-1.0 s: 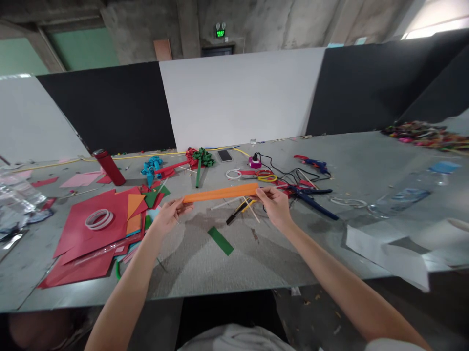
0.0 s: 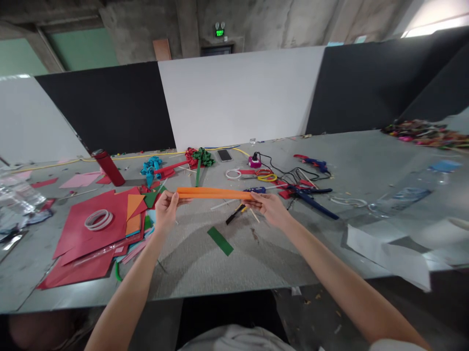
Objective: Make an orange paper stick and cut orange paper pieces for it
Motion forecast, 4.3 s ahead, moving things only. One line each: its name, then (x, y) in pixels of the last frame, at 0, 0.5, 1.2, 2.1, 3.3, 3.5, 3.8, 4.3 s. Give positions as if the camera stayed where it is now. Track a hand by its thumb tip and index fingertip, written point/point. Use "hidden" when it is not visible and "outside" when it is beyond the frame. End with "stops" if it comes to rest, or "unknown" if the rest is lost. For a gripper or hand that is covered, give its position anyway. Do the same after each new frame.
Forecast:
orange rolled paper stick: (215, 193) (215, 194) (216, 195) (216, 192) (204, 193) (203, 193) (197, 200) (212, 239)
left hand: (178, 194)/(175, 200) (180, 195)/(177, 199) (183, 195)/(178, 198) (179, 192)/(177, 198) (181, 175)/(188, 189) (179, 171)/(186, 192) (178, 173)/(180, 191) (241, 219)/(222, 224)
right hand: (250, 193)/(249, 195) (251, 194)/(250, 194) (251, 193)/(251, 195) (256, 190)/(262, 198) (251, 198)/(254, 203) (248, 200)/(249, 205) (248, 208)/(244, 206) (234, 207)/(226, 194)

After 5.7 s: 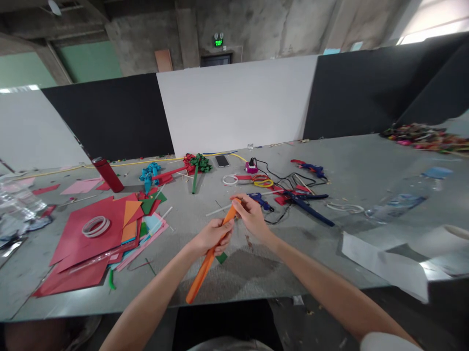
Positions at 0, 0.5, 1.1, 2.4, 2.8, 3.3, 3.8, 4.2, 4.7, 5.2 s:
orange rolled paper stick: (212, 251) (212, 251) (194, 221) (189, 220) (188, 218) (181, 214) (180, 213) (172, 214) (193, 202) (202, 225)
left hand: (236, 220)/(229, 233) (230, 211)/(229, 224) (187, 206)/(181, 210) (177, 205)/(175, 210) (173, 204)/(174, 211) (155, 200)/(163, 208) (153, 197)/(162, 205) (151, 200)/(155, 207) (203, 204)/(193, 205) (207, 224)/(207, 226)
right hand: (233, 201)/(231, 202) (235, 199)/(231, 196) (222, 240)/(213, 230) (220, 238)/(210, 237) (221, 229)/(217, 232) (214, 224)/(216, 230) (216, 224)/(215, 227) (219, 223)/(212, 220) (244, 208)/(236, 206) (235, 235)/(234, 227)

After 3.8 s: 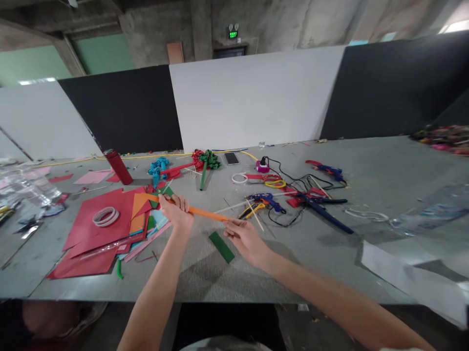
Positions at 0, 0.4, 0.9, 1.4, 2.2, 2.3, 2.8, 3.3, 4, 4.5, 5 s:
orange rolled paper stick: (188, 209) (180, 209) (202, 199) (210, 223) (211, 227) (210, 225) (204, 218) (205, 252) (196, 254) (198, 241) (205, 228)
left hand: (162, 191)/(170, 200) (159, 194)/(164, 202) (212, 201)/(202, 201) (215, 222)/(215, 224) (230, 231)/(224, 232) (228, 226)/(220, 228) (224, 217)/(215, 218) (221, 253)/(203, 260) (218, 252)/(196, 259) (224, 234)/(205, 244) (232, 224)/(223, 230)
right hand: (225, 223)/(224, 225) (229, 222)/(221, 219) (257, 208)/(248, 205) (247, 236)/(247, 228) (249, 231)/(247, 225) (248, 226)/(245, 220) (242, 210)/(240, 211) (265, 271)/(243, 256) (245, 260)/(240, 263) (244, 223)/(241, 232) (238, 212)/(236, 214)

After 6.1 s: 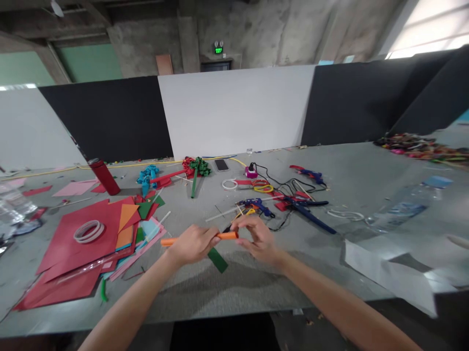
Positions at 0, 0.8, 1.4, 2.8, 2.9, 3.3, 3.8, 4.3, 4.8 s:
orange rolled paper stick: (199, 239) (189, 262) (186, 258) (189, 257) (190, 257) (189, 253) (191, 245) (191, 241) (192, 240)
left hand: (219, 238)/(214, 242) (198, 256)/(182, 269) (195, 251)/(179, 266) (218, 251)/(201, 263) (219, 252)/(201, 263) (218, 245)/(203, 259) (217, 234)/(202, 247) (216, 230)/(205, 244) (215, 231)/(211, 241)
right hand: (236, 241)/(239, 228) (241, 251)/(235, 243) (240, 251)/(235, 244) (235, 256)/(228, 257) (235, 257)/(229, 259) (234, 249)/(228, 254) (231, 242)/(226, 242) (230, 235)/(227, 235) (226, 234)/(227, 236)

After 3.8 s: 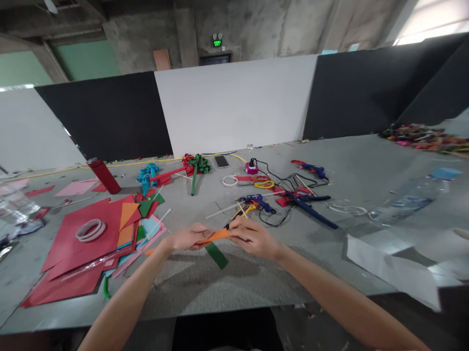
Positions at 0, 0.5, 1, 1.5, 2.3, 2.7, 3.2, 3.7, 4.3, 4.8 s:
orange rolled paper stick: (191, 243) (190, 239) (191, 238) (192, 243) (193, 237) (191, 237) (197, 252) (197, 258) (190, 243) (190, 246)
left hand: (216, 231)/(202, 245) (216, 228)/(205, 241) (215, 229)/(211, 238) (217, 231)/(212, 242) (218, 228)/(214, 238) (218, 226)/(215, 231) (223, 241)/(218, 253) (226, 250)/(220, 263) (218, 239)/(215, 237) (223, 236)/(218, 239)
right hand: (231, 238)/(226, 239) (229, 232)/(227, 232) (226, 231)/(227, 233) (234, 227)/(230, 238) (234, 215)/(242, 234) (233, 212)/(244, 231) (243, 233)/(242, 245) (243, 245)/(240, 255) (236, 221)/(240, 243) (233, 214)/(227, 232)

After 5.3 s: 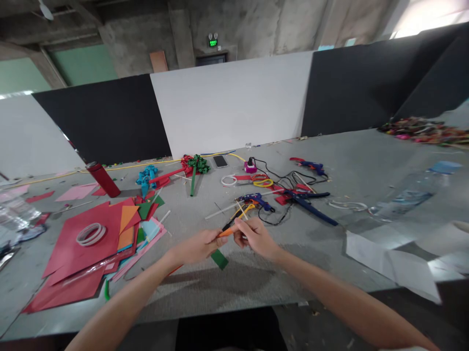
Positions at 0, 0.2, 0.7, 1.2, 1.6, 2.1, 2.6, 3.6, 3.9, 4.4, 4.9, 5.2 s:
orange rolled paper stick: (194, 252) (196, 254) (198, 255) (192, 229) (191, 211) (191, 216) (192, 214) (193, 212) (194, 210) stops
left hand: (229, 238)/(221, 248) (231, 240)/(222, 249) (230, 239)/(218, 247) (193, 181)/(193, 193) (166, 202)/(168, 206) (170, 205)/(170, 209) (164, 204)/(168, 209) (156, 202)/(169, 206) (162, 199)/(172, 204) (165, 195)/(175, 204) (167, 194)/(177, 206) (182, 198)/(190, 209)
right hand: (235, 220)/(226, 239) (235, 221)/(234, 246) (231, 216)/(229, 237) (238, 208)/(229, 219) (229, 222)/(227, 214) (229, 232)/(218, 228) (229, 223)/(221, 227) (225, 216)/(221, 218) stops

